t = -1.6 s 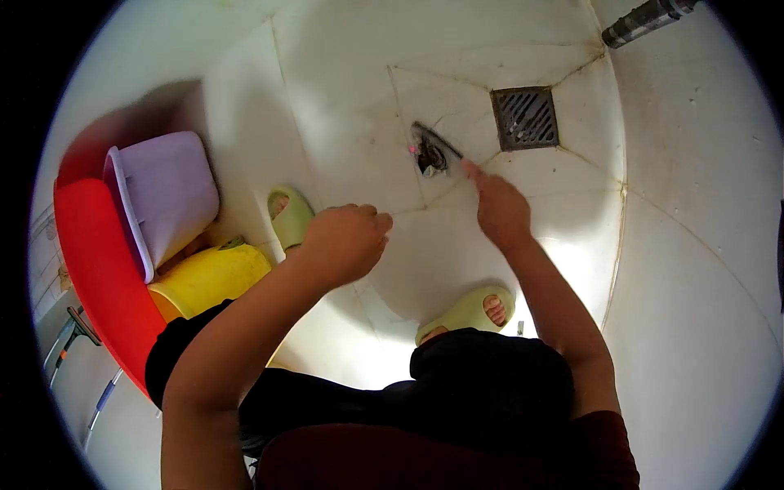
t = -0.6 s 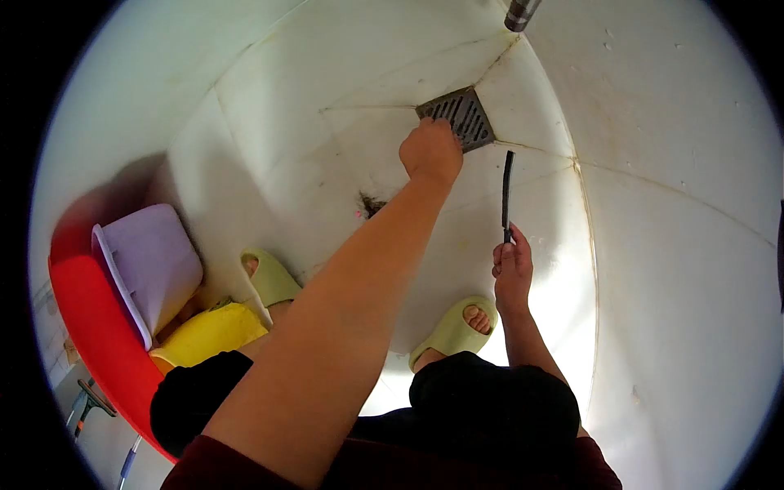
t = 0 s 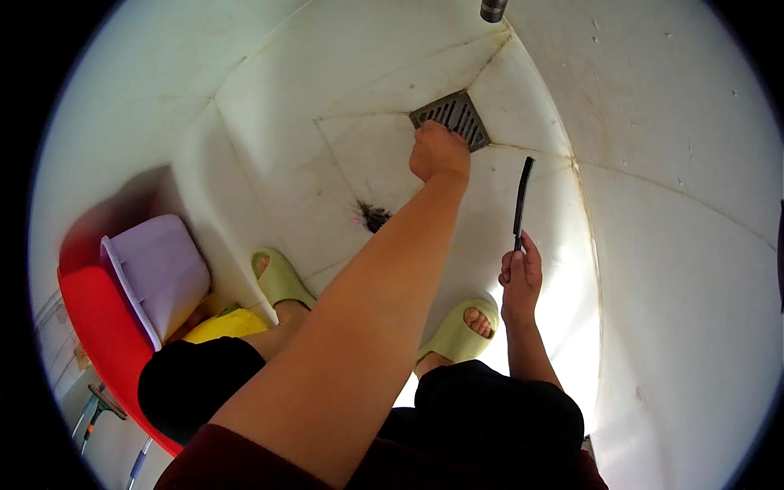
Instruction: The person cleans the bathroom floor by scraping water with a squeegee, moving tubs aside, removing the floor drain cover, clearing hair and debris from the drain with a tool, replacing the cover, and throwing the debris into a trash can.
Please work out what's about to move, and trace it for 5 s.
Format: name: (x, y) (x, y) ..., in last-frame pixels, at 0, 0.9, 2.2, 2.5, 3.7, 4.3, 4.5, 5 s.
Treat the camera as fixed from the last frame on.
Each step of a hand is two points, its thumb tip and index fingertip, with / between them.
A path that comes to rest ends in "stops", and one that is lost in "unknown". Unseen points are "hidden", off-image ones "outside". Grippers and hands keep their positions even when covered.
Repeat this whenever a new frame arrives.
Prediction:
thin black crevice brush: (518, 220) (496, 207) (465, 153) (477, 150) (457, 192) (434, 222) (486, 168) (474, 139)
square slotted metal drain cover: (452, 120) (367, 130) (293, 136) stops
left hand: (452, 136)/(439, 136) (348, 136)/(348, 127) (205, 375)/(200, 337) (178, 364)/(166, 331) stops
right hand: (516, 254)/(519, 234) (504, 236)/(503, 216) (507, 203)/(495, 170) (513, 182)/(497, 154) (491, 239)/(474, 204) (476, 258)/(455, 229) (519, 212)/(497, 175) (519, 175)/(503, 147)

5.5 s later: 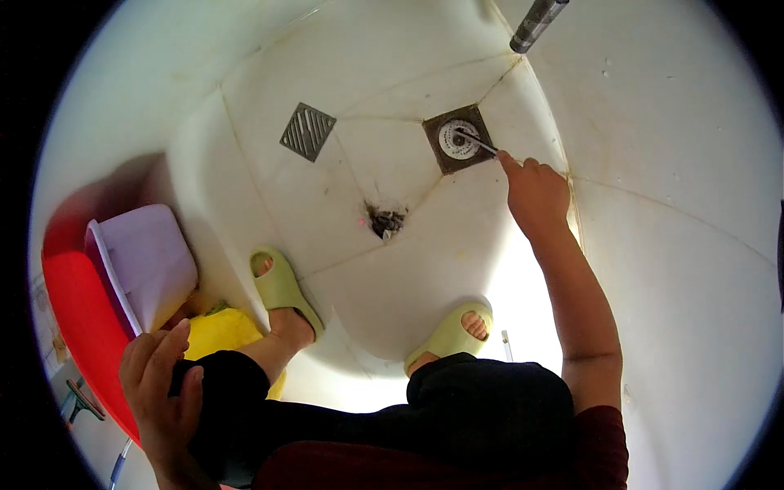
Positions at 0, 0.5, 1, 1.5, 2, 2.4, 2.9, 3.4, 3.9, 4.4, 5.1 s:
thin black crevice brush: (489, 148) (491, 145) (476, 151) (483, 164) (493, 170) (490, 174) (494, 168) (485, 165) (494, 156) (491, 171) (478, 186)
left hand: (191, 369)/(179, 332) (192, 374)/(180, 336) (188, 372)/(177, 333) (190, 366)/(180, 323) (191, 360)/(184, 321) (194, 360)/(186, 316) (192, 362)/(183, 319) (187, 361)/(181, 323) (183, 362)/(174, 327) (183, 364)/(175, 327) (188, 361)/(179, 322)
right hand: (526, 180)/(510, 155) (521, 178)/(510, 154) (511, 183)/(500, 160) (520, 196)/(503, 172) (535, 197)/(512, 172) (528, 200)/(508, 177) (527, 197)/(509, 174) (525, 196)/(510, 174) (534, 188)/(517, 167) (529, 199)/(514, 178) (521, 218)/(505, 192)

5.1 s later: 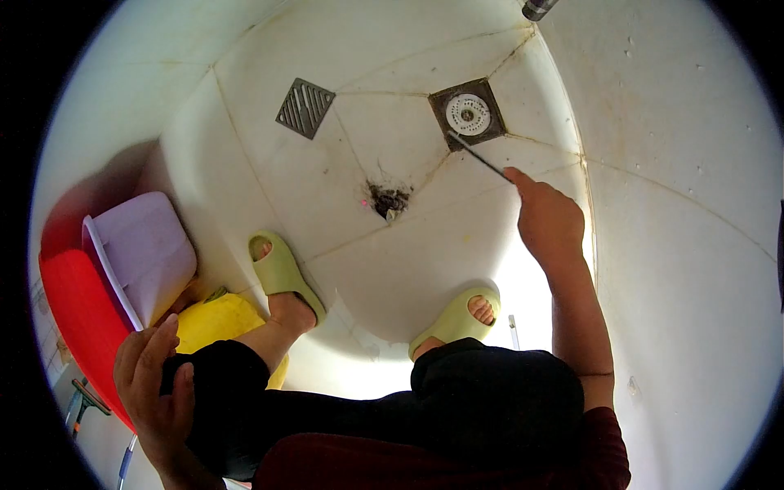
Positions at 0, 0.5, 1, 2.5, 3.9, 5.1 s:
thin black crevice brush: (489, 165) (481, 176) (448, 186) (448, 210) (493, 123) (489, 129)
left hand: (180, 364)/(168, 324) (186, 356)/(174, 315) (190, 356)/(176, 314) (192, 373)/(177, 333) (163, 373)/(151, 336) (168, 373)/(158, 336)
right hand: (535, 200)/(518, 172) (519, 219)/(502, 185) (490, 233)/(473, 199) (486, 249)/(468, 218) (533, 146)/(531, 138) (499, 139)/(492, 122)

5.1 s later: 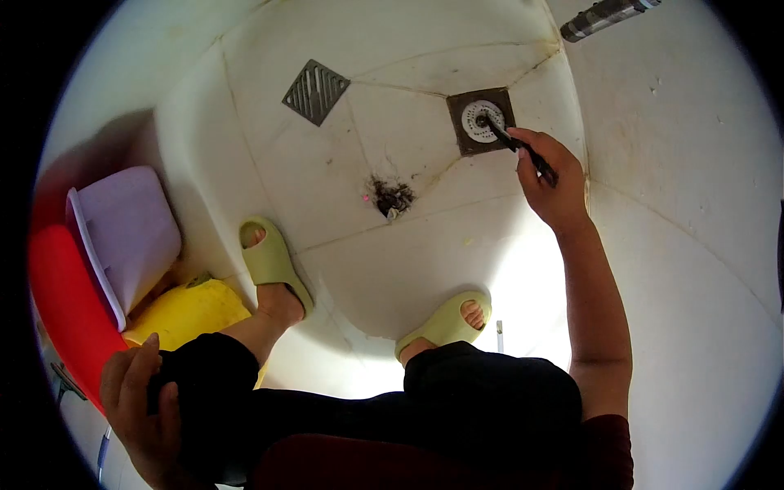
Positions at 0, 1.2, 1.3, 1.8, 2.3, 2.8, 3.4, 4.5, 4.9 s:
thin black crevice brush: (513, 143) (500, 145) (500, 145) (526, 117) (512, 140) (519, 140) (530, 152) (495, 188) (495, 158)
right hand: (521, 154)/(518, 137) (510, 143)/(515, 145) (508, 143)/(509, 142) (528, 123)/(522, 117) (523, 152)/(519, 144) (529, 152)/(527, 142) (538, 175)/(535, 162) (509, 190)/(504, 184) (505, 181)/(501, 168)

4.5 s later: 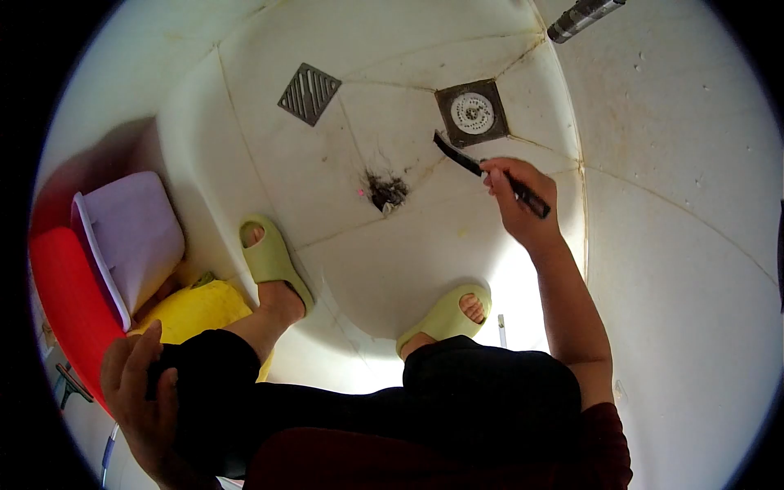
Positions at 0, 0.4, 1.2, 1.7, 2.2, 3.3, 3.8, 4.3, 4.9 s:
thin black crevice brush: (481, 173) (480, 144) (485, 174) (511, 133) (524, 146) (441, 221) (435, 223) (402, 246) (490, 225)
square slotted metal drain cover: (309, 93) (309, 93) (309, 93) (309, 93) (309, 93) (309, 93) (313, 93) (314, 92) (421, 136)
left hand: (165, 365)/(152, 326) (165, 363)/(153, 323) (159, 363)/(147, 322) (163, 369)/(149, 324) (163, 361)/(150, 319) (225, 248)/(236, 210) (314, 111)/(290, 88) (325, 115)/(287, 97) (418, 160)/(404, 110)
right hand: (496, 174)/(490, 168) (493, 166)/(487, 153) (499, 197)/(492, 185) (522, 160)/(518, 149) (533, 175)/(530, 160) (451, 241)/(450, 229) (444, 257)/(434, 242) (422, 272)/(405, 261) (496, 254)/(492, 241)

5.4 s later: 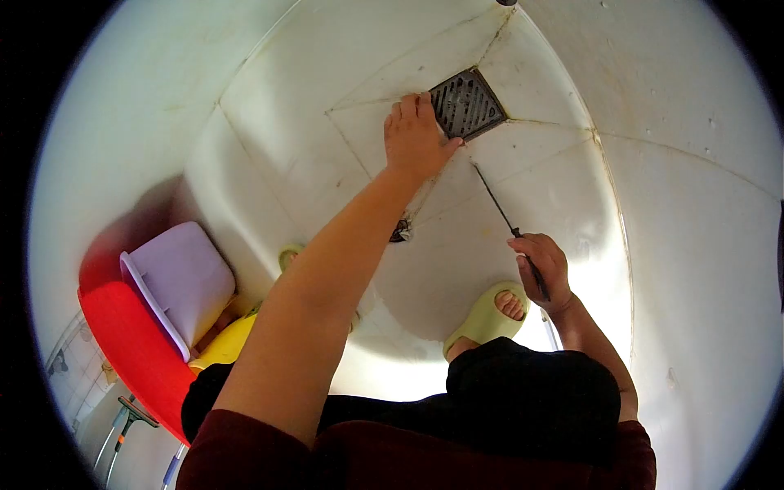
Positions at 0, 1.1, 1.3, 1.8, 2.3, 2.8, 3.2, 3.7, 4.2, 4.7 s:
thin black crevice brush: (512, 229) (470, 245) (471, 244) (462, 249) (460, 244) (415, 395) outside outside outside outside
dark clump of hair and debris: (401, 229) (392, 224) (374, 223) (373, 232) (353, 220) (218, 407) hidden outside outside hidden
left hand: (456, 139)/(428, 94) (396, 229)/(392, 213) (380, 223)/(377, 215) (380, 233)/(373, 217) (371, 225)/(364, 218) (285, 381)/(272, 372) outside outside outside outside
right hand: (521, 256)/(516, 242) (487, 273)/(471, 259) (485, 273)/(471, 259) (486, 269)/(476, 261) (484, 270)/(481, 254) (472, 470)/(463, 427) unknown

